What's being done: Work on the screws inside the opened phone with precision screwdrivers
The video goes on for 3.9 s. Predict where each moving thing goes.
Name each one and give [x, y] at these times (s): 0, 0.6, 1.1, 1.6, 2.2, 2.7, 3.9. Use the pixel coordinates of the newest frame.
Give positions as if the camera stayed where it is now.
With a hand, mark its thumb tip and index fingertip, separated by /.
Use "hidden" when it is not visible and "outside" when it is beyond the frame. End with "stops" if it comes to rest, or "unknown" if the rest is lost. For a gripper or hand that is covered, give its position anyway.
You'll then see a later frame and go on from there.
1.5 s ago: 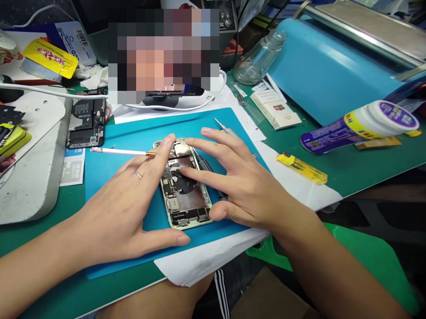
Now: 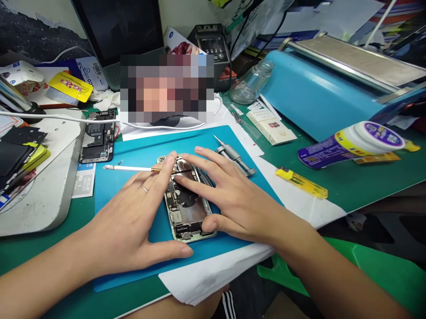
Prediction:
left hand: [191, 251]/[178, 156] [191, 258]/[188, 163] [193, 262]/[193, 165] [192, 264]/[192, 164] [194, 264]/[190, 161] [195, 262]/[189, 161] [192, 256]/[180, 159]

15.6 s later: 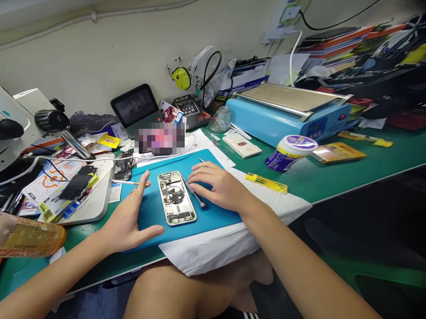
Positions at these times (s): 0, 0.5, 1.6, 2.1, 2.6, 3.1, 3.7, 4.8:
white cigarette: [130, 183] [140, 175] [140, 175] [141, 174] [142, 174] [143, 174] [143, 174] [140, 177]
dark gray precision screwdriver: [198, 197] [198, 197] [198, 197] [198, 197] [198, 197] [198, 197] [197, 186] [203, 173]
left hand: [163, 227]/[145, 174] [172, 227]/[154, 167] [174, 222]/[157, 167] [175, 222]/[159, 167] [175, 222]/[159, 167] [175, 225]/[158, 166] [174, 221]/[159, 167] [171, 222]/[156, 170]
right hand: [189, 185]/[187, 187] [190, 186]/[188, 186] [185, 199]/[175, 191] [190, 199]/[178, 184] [194, 194]/[180, 180] [196, 192]/[183, 178] [189, 186]/[194, 192] [197, 170]/[195, 160]

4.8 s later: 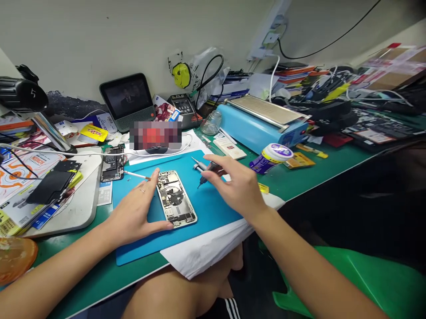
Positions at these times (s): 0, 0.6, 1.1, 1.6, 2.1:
right hand: [203, 170]/[201, 159] [201, 181]/[204, 162] [201, 183]/[207, 163] [201, 183]/[210, 161] [200, 180]/[206, 159]

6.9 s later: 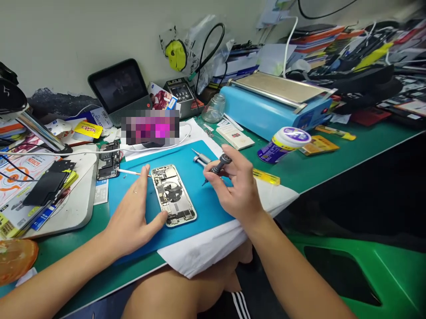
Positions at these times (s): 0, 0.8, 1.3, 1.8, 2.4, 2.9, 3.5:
dark gray precision screwdriver: [218, 167] [215, 187] [210, 190] [207, 188] [209, 187] [203, 176] [202, 179]
left hand: [165, 210]/[148, 167] [175, 229]/[158, 171] [174, 221]/[158, 170] [174, 217]/[157, 170] [172, 214]/[157, 170] [168, 212]/[154, 170] [168, 211]/[153, 169]
right hand: [207, 175]/[219, 149] [199, 190]/[210, 170] [198, 194]/[220, 171] [196, 193]/[212, 172] [195, 191]/[209, 169] [196, 176]/[188, 180] [208, 167]/[203, 158]

